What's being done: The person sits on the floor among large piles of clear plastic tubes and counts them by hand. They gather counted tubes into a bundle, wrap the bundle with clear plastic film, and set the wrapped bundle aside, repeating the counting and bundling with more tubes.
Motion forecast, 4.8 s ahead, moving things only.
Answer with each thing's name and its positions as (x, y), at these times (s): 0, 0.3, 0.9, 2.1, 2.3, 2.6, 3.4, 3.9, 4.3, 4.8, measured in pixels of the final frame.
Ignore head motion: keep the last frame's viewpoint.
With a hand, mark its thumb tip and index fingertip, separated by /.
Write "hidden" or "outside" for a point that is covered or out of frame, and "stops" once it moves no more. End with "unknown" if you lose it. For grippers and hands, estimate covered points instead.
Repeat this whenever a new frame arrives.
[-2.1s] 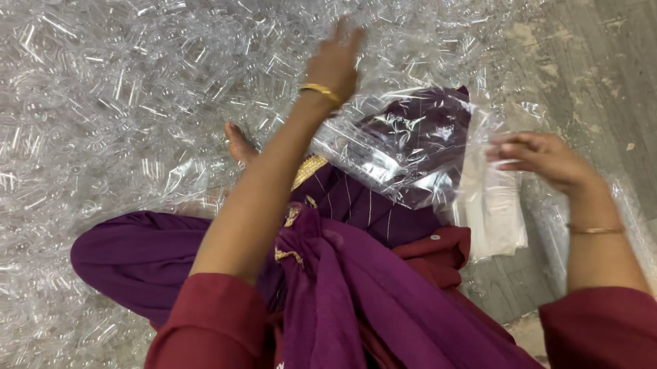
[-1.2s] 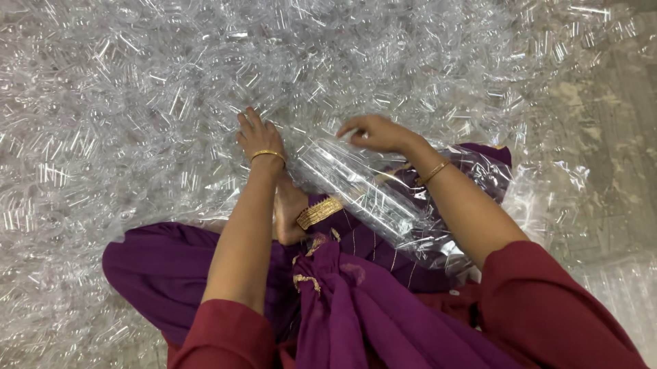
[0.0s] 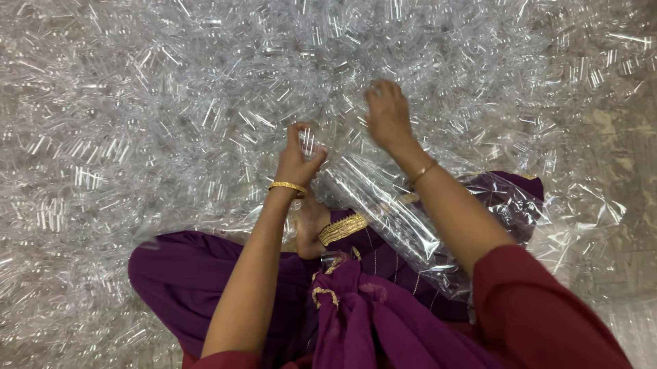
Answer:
stack of clear plastic tubes: (308, 141) (319, 144) (310, 145) (262, 143) (268, 146) (292, 120) (277, 108) (236, 90) (253, 90) (261, 80)
left hand: (325, 153)/(307, 129) (338, 157)/(312, 119) (331, 159)/(297, 111) (282, 160)/(248, 121) (280, 163)/(256, 132) (294, 163)/(274, 127) (298, 127)/(272, 98) (277, 119)/(247, 97) (274, 99)/(247, 80) (303, 121)/(257, 90)
right hand: (365, 109)/(363, 98) (350, 120)/(352, 117) (324, 114)/(321, 118) (305, 124)/(293, 106) (316, 133)/(307, 105) (307, 90)/(314, 69) (317, 145)/(312, 130) (341, 112)/(353, 87) (338, 136)/(324, 131) (354, 75)/(339, 66)

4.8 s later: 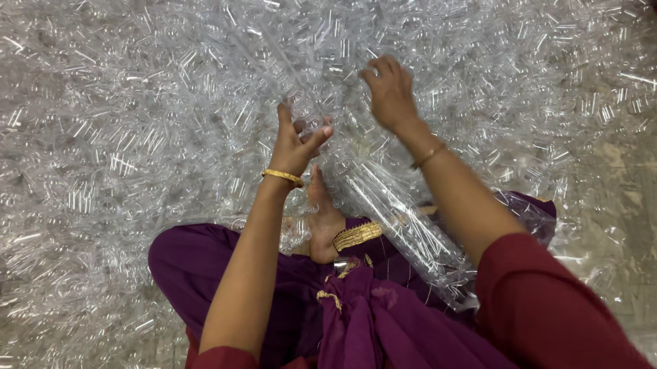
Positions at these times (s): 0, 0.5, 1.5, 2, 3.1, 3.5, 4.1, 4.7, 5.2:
clear plastic bag of tubes: (441, 231) (441, 231) (441, 231) (441, 231) (467, 255) (465, 240) (484, 266) (474, 273) (464, 263)
stack of clear plastic tubes: (293, 87) (286, 85) (359, 97) (380, 109) (598, 186) (591, 313) (440, 234) (424, 241) hidden
left hand: (329, 129)/(286, 97) (328, 110)/(282, 86) (365, 165)/(339, 98) (369, 183)/(357, 118) (534, 265)/(531, 219) (526, 252)/(540, 235) (577, 330)/(601, 295) outside/(618, 322) (409, 143)/(417, 132)
right hand: (377, 92)/(364, 82) (357, 153)/(354, 134) (376, 160)/(371, 150) (387, 146)/(388, 112) (551, 248)/(585, 217) (603, 355)/(630, 331) (504, 281)/(501, 258) (468, 280)/(467, 251) (557, 271)/(546, 262)

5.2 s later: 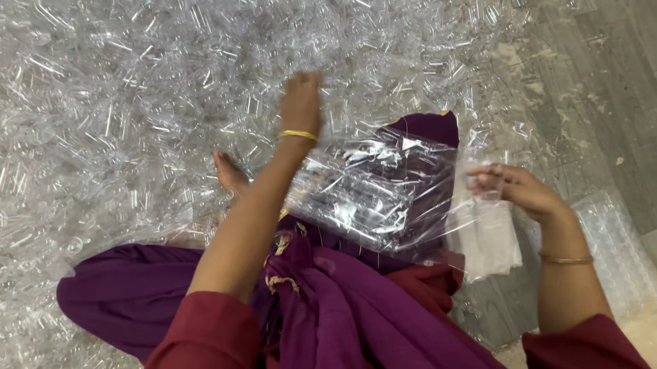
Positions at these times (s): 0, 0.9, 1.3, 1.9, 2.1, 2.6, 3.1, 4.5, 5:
stack of clear plastic tubes: hidden (282, 75) (316, 85) (328, 108) (332, 113) (335, 121) (321, 113) (300, 114) (294, 121)
left hand: (314, 99)/(318, 85) (305, 94)/(306, 59) (327, 92)/(313, 57) (343, 119)/(325, 95) (348, 123)/(329, 91) (349, 123)/(335, 107) (332, 108)/(308, 92) (293, 98)/(283, 84) (293, 111)/(278, 90)
right hand: (482, 176)/(473, 171) (441, 162)/(439, 158) (450, 161)/(443, 161) (404, 81)/(409, 76) (410, 66)/(411, 58) (362, 75)/(363, 54) (345, 70)/(342, 63) (306, 73)/(300, 75) (303, 75)/(304, 87)

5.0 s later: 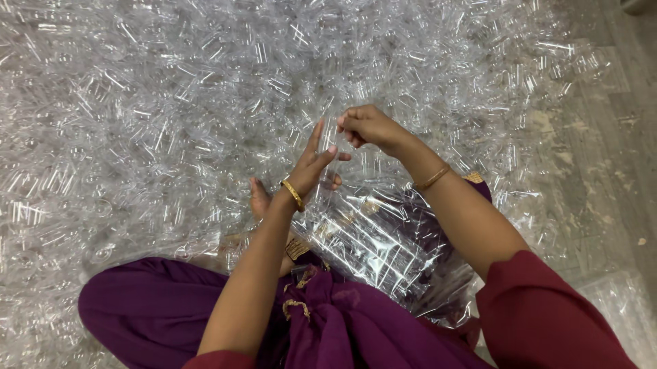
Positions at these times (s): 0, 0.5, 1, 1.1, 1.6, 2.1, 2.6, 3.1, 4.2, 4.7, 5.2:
stack of clear plastic tubes: (328, 156) (321, 145) (308, 143) (304, 143) (315, 136) (290, 142) (297, 123) (252, 66) (321, 81) (343, 90) (360, 94)
left hand: (332, 149)/(318, 124) (323, 147)/(316, 135) (306, 150)/(299, 136) (302, 152)/(293, 138) (315, 147)/(302, 129) (292, 155)/(278, 137) (294, 148)/(280, 127) (240, 69)/(226, 51) (333, 159)/(302, 93) (342, 173)/(323, 107) (347, 175)/(332, 112)
right hand: (344, 114)/(342, 124) (357, 103)/(346, 80) (336, 84)/(319, 76) (339, 76)/(325, 67) (318, 71)/(324, 77) (333, 110)/(319, 91) (324, 123)/(326, 103) (324, 164)/(334, 154) (340, 163)/(330, 144) (357, 131)/(354, 92) (379, 111)/(381, 78)

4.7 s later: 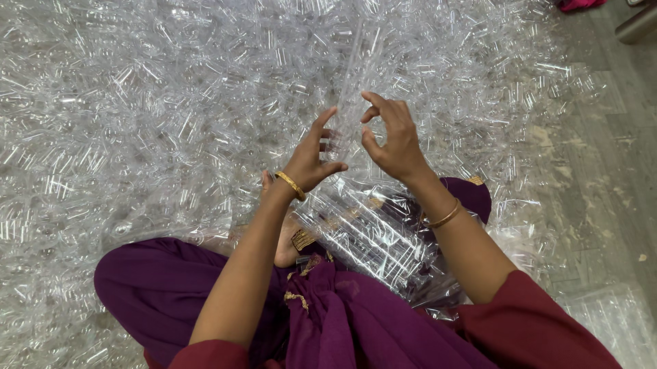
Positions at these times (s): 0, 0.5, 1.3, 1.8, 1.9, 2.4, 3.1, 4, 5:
clear plastic bag of tubes: (388, 238) (388, 238) (375, 225) (388, 228) (386, 227) (385, 222) (407, 228) (387, 235) (387, 235)
stack of clear plastic tubes: (354, 92) (370, 96) (620, 220) (547, 277) (551, 272) (565, 221) (414, 214) hidden hidden
left hand: (349, 171)/(334, 108) (354, 173)/(343, 112) (467, 284)/(477, 276) (484, 228)/(492, 229) (482, 227)/(490, 229) (474, 229)/(479, 230) (538, 279)/(544, 256) (321, 154)/(311, 146) (352, 157)/(328, 112)
right hand: (365, 130)/(365, 93) (386, 113)/(390, 83) (568, 284)/(604, 262) (552, 319)/(569, 291) (538, 317)/(549, 284) (502, 288)/(507, 256) (493, 257)/(504, 236) (517, 192)/(518, 184) (351, 130)/(358, 115)

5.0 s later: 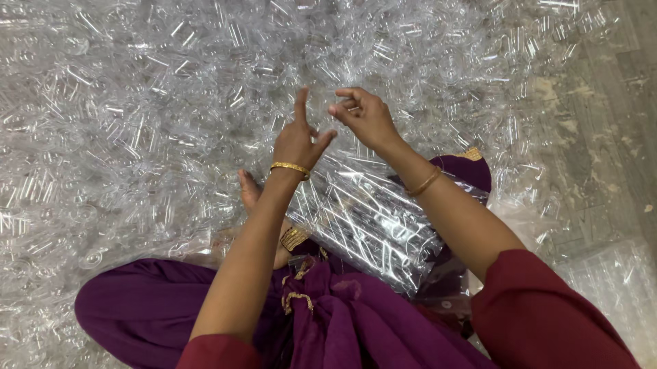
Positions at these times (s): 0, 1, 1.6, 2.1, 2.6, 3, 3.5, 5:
stack of clear plastic tubes: (316, 121) (318, 140) (297, 144) (314, 139) (316, 151) (297, 150) (319, 133) (313, 134)
left hand: (337, 138)/(304, 89) (339, 150)/(317, 122) (313, 136)/(301, 126) (328, 138)/(310, 110) (307, 118)/(309, 105) (289, 122)/(286, 107) (324, 128)/(301, 98) (318, 156)/(300, 121)
right hand: (331, 109)/(338, 89) (363, 106)/(356, 105) (343, 115)/(339, 111) (335, 109)/(331, 120) (339, 113)/(314, 94) (324, 87)/(321, 52) (341, 82)/(342, 87) (342, 84)/(333, 80)

